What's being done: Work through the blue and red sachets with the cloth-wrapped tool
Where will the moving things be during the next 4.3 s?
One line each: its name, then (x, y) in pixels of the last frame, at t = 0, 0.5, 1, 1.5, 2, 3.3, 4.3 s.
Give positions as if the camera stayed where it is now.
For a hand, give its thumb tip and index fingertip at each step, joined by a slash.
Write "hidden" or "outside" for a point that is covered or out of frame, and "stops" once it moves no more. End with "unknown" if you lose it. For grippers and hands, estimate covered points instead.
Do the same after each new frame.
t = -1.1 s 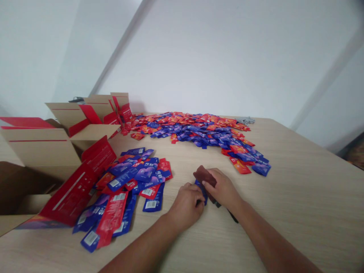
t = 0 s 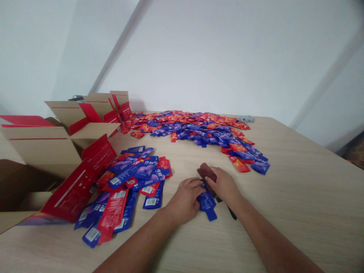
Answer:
blue sachet: (206, 202) (199, 188) (200, 188) (197, 191) (200, 188) (200, 188) (198, 186)
left hand: (195, 204)/(210, 196) (201, 198)/(197, 190) (199, 196)/(197, 192) (197, 196)/(197, 191) (198, 196)/(197, 188) (198, 196)/(196, 189) (189, 192)/(195, 179)
right hand: (208, 178)/(205, 171) (208, 175)/(207, 166) (208, 177)/(207, 171) (202, 185)/(198, 175) (209, 176)/(207, 169) stops

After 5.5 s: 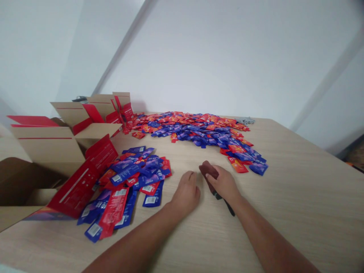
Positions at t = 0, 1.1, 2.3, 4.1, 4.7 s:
brown cloth-wrapped tool with black handle: (211, 176) (209, 174) (211, 174) (212, 174) (205, 180)
red sachet: (174, 137) (174, 137) (181, 141) (199, 188) (197, 193)
left hand: (195, 187)/(199, 173) (182, 149)/(178, 148) (199, 152)/(189, 146) (199, 196)/(206, 183) (196, 200)/(198, 206)
right hand: (209, 174)/(208, 170) (209, 174)/(208, 169) (209, 173)/(208, 168) (210, 171)/(210, 167) (203, 180)/(201, 173)

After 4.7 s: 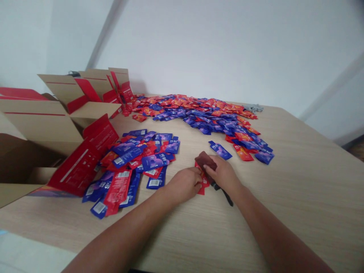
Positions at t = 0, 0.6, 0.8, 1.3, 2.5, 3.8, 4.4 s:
brown cloth-wrapped tool with black handle: (208, 166) (208, 166) (215, 162) (212, 163) (209, 166) stops
red sachet: (202, 178) (202, 179) (202, 175) (202, 176) (204, 182) (197, 174) (196, 173)
left hand: (199, 184)/(201, 190) (199, 183)/(201, 188) (198, 183)/(199, 189) (196, 183)/(199, 189) (199, 182)/(206, 182) (199, 176)/(199, 175) (195, 174)/(196, 173)
right hand: (206, 166)/(204, 159) (206, 166)/(204, 159) (212, 160)/(214, 153) (210, 163)/(210, 155) (206, 166)/(205, 159) (204, 168)/(203, 162) (203, 169)/(201, 162)

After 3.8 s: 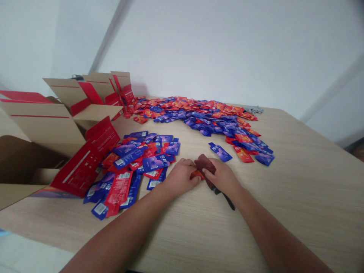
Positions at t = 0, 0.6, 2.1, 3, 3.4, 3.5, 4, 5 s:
left hand: (199, 177)/(199, 177) (195, 175)/(196, 174) (196, 176)/(195, 175) (197, 176)/(196, 174) (197, 176)/(196, 174) (197, 176)/(196, 173) (197, 175)/(196, 170) (195, 175)/(190, 169)
right hand: (204, 170)/(203, 163) (203, 171)/(201, 163) (203, 175)/(198, 160) (207, 169)/(205, 154) (205, 171)/(201, 158) (206, 170)/(203, 157) (208, 166)/(206, 153) (210, 166)/(210, 152)

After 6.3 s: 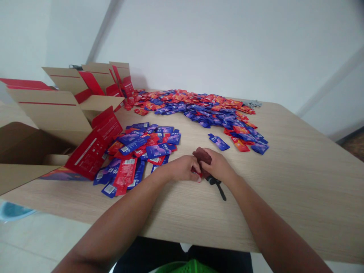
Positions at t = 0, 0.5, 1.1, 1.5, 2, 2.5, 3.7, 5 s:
brown cloth-wrapped tool with black handle: (205, 162) (208, 157) (215, 153) (204, 161) (205, 161) (208, 158) (205, 161) (205, 161)
right hand: (202, 162)/(198, 151) (206, 157)/(205, 150) (212, 151)/(215, 141) (202, 161)/(199, 152) (202, 161)/(200, 153) (205, 159)/(204, 151) (202, 161)/(199, 148) (202, 162)/(199, 149)

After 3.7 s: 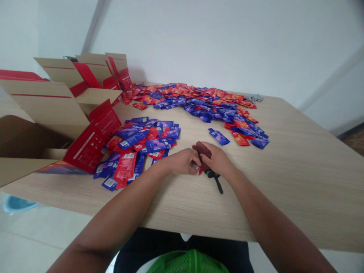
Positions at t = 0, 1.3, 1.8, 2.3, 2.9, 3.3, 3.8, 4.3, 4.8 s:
brown cloth-wrapped tool with black handle: (204, 155) (204, 155) (208, 152) (209, 150) (204, 155) (205, 154) (211, 150) stops
left hand: (196, 173)/(203, 172) (196, 173)/(203, 171) (197, 173)/(202, 171) (196, 174)/(202, 172) (197, 173)/(203, 172) (197, 173)/(203, 171) (192, 174)/(202, 174) (192, 171)/(201, 173) (198, 165)/(196, 160)
right hand: (202, 155)/(199, 143) (202, 156)/(199, 143) (206, 152)/(205, 145) (206, 150)/(206, 137) (202, 156)/(198, 146) (202, 155)/(199, 145) (209, 150)/(209, 142) (211, 150)/(210, 140) (212, 148)/(212, 139)

